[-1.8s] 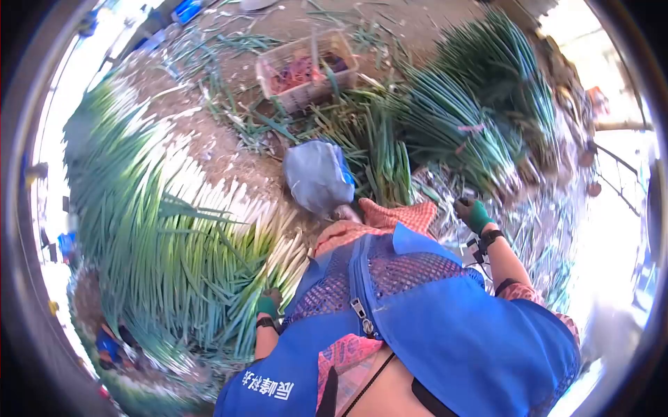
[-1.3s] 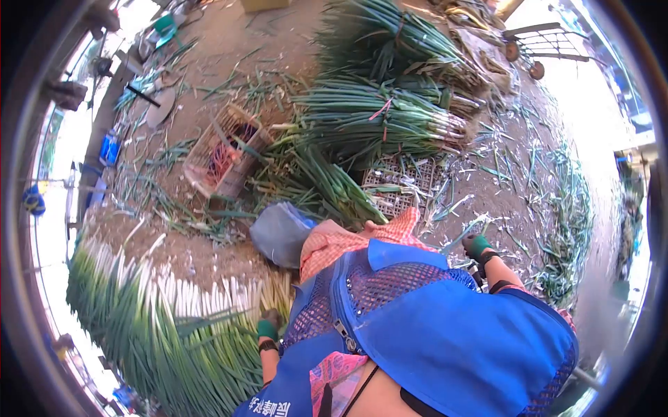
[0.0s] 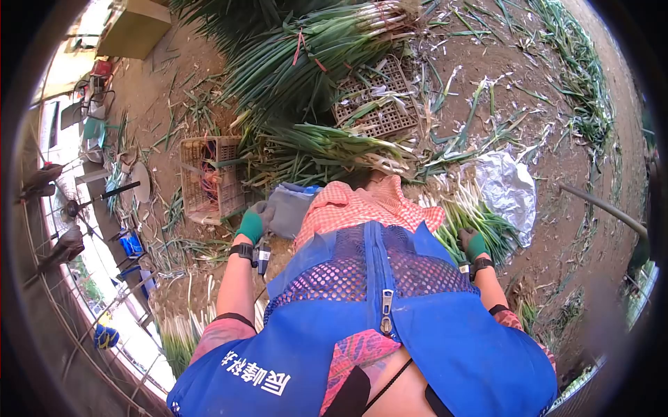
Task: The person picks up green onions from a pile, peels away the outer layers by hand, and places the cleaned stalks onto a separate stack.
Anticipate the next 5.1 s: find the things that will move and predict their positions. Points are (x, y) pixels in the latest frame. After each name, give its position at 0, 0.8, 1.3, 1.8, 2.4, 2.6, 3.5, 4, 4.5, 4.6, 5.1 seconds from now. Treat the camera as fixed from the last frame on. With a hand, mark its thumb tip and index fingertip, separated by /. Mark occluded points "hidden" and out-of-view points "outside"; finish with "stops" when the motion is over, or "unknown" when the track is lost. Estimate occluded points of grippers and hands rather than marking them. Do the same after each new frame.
thin curved stick: hidden hidden hidden (418, 298) (418, 298) (418, 298) (385, 261) (348, 223) hidden hidden hidden
green onion: hidden hidden hidden hidden hidden hidden hidden (337, 151) (360, 139) (357, 140) (352, 148)
left hand: (273, 208)/(273, 206) (285, 203)/(277, 203) (210, 179)/(208, 179) (254, 152)/(257, 136) (284, 146)/(281, 135) (291, 158)/(289, 142) (287, 162)/(290, 156) (313, 147)/(316, 139) (331, 142)/(334, 132) (333, 144)/(337, 138) (325, 159)/(330, 156)
right hand: (460, 229)/(460, 231) (446, 222)/(444, 223) (372, 184)/(373, 188) (323, 132)/(326, 133) (330, 124)/(334, 123) (345, 134)/(352, 133) (370, 256)/(374, 257) (323, 253)/(325, 255) (341, 248)/(346, 250) (372, 228)/(375, 229) (368, 139)/(365, 133)

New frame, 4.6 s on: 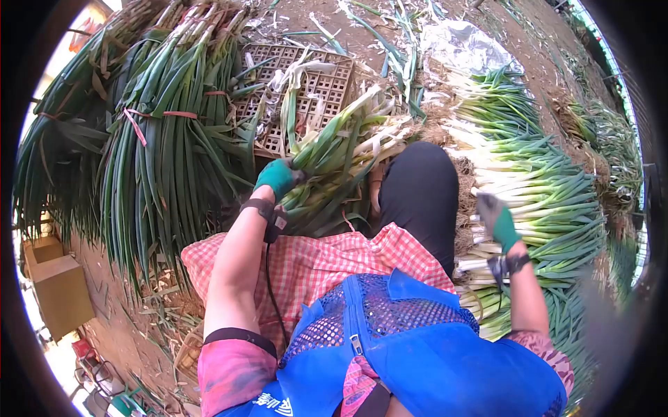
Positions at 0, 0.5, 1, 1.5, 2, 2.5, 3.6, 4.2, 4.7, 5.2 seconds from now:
green onion: (326, 139) (334, 137) (284, 130) (283, 139) (304, 137) (312, 136) (237, 116) (259, 117) (291, 105) (320, 135)
green onion: hidden hidden hidden hidden hidden hidden (332, 148) (356, 138) (329, 106) (318, 132)
left hand: (307, 177)/(301, 168) (323, 191)/(322, 182) (288, 154)/(287, 141) (300, 152)/(301, 155) (306, 171)/(302, 166) (298, 165)/(287, 157) (248, 138)/(240, 142) (259, 148)/(252, 149) (297, 139)/(296, 122) (310, 181)/(314, 166)
right hand: (478, 200)/(477, 199) (339, 90)/(324, 98) (290, 152)/(289, 146) (362, 45)/(346, 50) (521, 19)/(513, 14) (358, 88)/(351, 81) (362, 40)/(359, 33) (367, 118)/(363, 127) (340, 61)/(330, 39) outside

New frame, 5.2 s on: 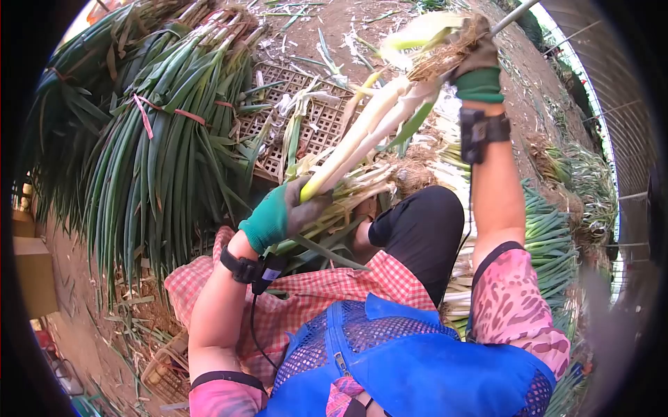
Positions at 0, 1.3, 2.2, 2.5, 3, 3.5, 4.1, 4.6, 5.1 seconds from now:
green onion: (336, 162) (295, 134) (168, 134) (149, 145) (159, 92) (369, 134) (535, 243) (496, 235) hidden
green onion: (355, 156) (318, 130) (187, 150) (173, 160) (176, 89) (385, 142) (540, 245) (496, 240) hidden
left hand: (327, 203)/(329, 190) (293, 182)/(295, 172) (167, 130)/(209, 113) (147, 124)/(171, 111) (189, 113)/(199, 109) (360, 168)/(359, 145) (285, 152)/(282, 136) (295, 170)/(294, 155) (302, 174)/(299, 160)
right hand: (461, 26)/(454, 22) (468, 15)/(453, 17) (263, 195)/(245, 151) (328, 257)/(328, 252) outside (392, 109)/(386, 103) (518, 234)/(518, 243) (501, 233)/(506, 239) (365, 171)/(358, 160)

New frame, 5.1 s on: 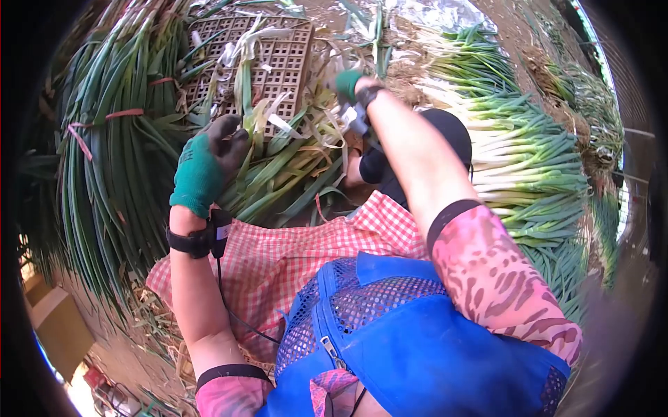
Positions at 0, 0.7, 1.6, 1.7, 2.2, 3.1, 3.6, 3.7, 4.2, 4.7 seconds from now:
pair of green onions: (303, 151) (291, 158) (153, 136) (156, 110) (132, 155) (150, 132) (175, 117) (187, 108) (144, 127) (152, 114)
handful of onion peelings: hidden hidden hidden hidden hidden hidden (374, 10) (405, 11) (329, 37) outside
left hand: (243, 135)/(237, 119) (233, 165)/(225, 150) (228, 137)/(227, 132) (211, 133)/(217, 132) (207, 153)/(217, 131) (215, 140)/(209, 121) (203, 160)/(204, 145) (209, 161)/(210, 146) (218, 156)/(221, 144) (193, 161)/(204, 168)
right hand: (337, 102)/(328, 91) (302, 151)/(303, 154) (299, 61)/(286, 62) (336, 24)/(332, 21) (253, 85)/(238, 87) (237, 55)/(238, 53) outside outside (314, 11)/(313, 4) outside

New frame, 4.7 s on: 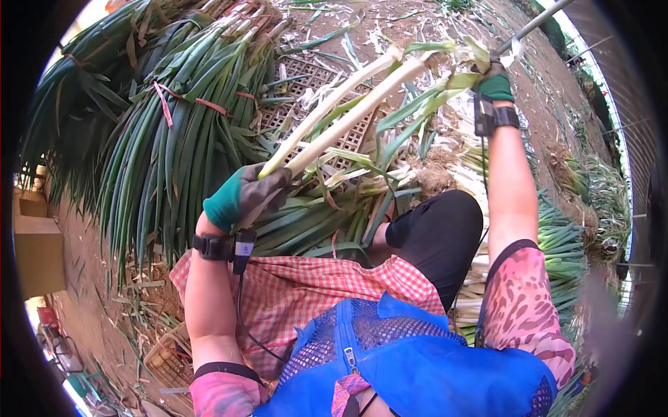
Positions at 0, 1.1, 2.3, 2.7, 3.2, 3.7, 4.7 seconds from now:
pair of green onions: (326, 123) (240, 105) (249, 102) (253, 97) (258, 110) (281, 120) (328, 129)
green onion: hidden hidden hidden hidden (314, 187) (346, 213) (325, 155)
handful of onion peelings: (449, 85) (306, 138) (370, 32) hidden hidden hidden hidden
left hand: (288, 172)/(290, 181) (238, 149)/(243, 147) (247, 140)/(251, 142) (250, 142)/(253, 137) (258, 143)/(259, 138) (279, 150)/(281, 144) (309, 181)/(308, 171)
right hand: (485, 47)/(469, 47) (297, 118)/(292, 110) outside (301, 139)/(329, 125) (383, 27)/(401, 10) (355, 205)/(356, 205) (347, 152)/(341, 140)

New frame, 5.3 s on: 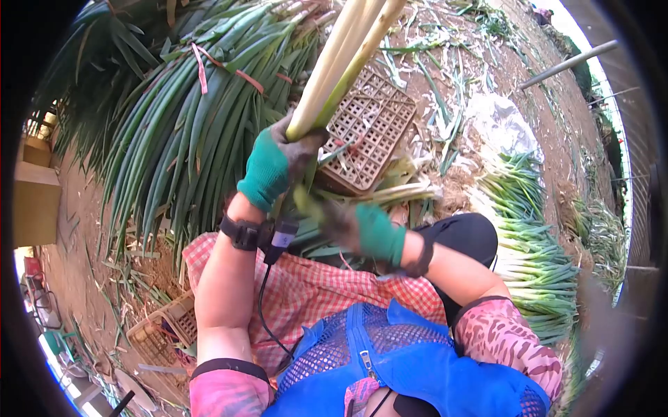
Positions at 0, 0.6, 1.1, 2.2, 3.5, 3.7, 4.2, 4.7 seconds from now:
pair of green onions: (324, 78) (294, 52) (271, 73) (350, 103) (341, 99) (408, 140) (371, 84) (360, 81)
green onion: (339, 94) (319, 57) (325, 99) stops
thin green onion: hidden hidden (400, 192) (401, 189) (370, 114) (423, 162) (389, 109) (382, 103)
thick green onion: hidden hidden (379, 197) (379, 197) (426, 174) (492, 186) (415, 102) (388, 105)
left hand: (323, 134)/(322, 124) (296, 119)/(295, 112) (283, 112)/(282, 105) (344, 149)/(340, 143) (348, 164)/(339, 153) (385, 208)/(377, 191) (361, 161)/(355, 152) (345, 158)/(344, 148)
right hand: (330, 234)/(329, 216) (409, 72)/(410, 66) (493, 7)/(483, 7) (397, 183)/(396, 180) (449, 157)/(447, 135) (549, 116)/(536, 96) (419, 115)/(413, 86) (492, 107)/(479, 100)

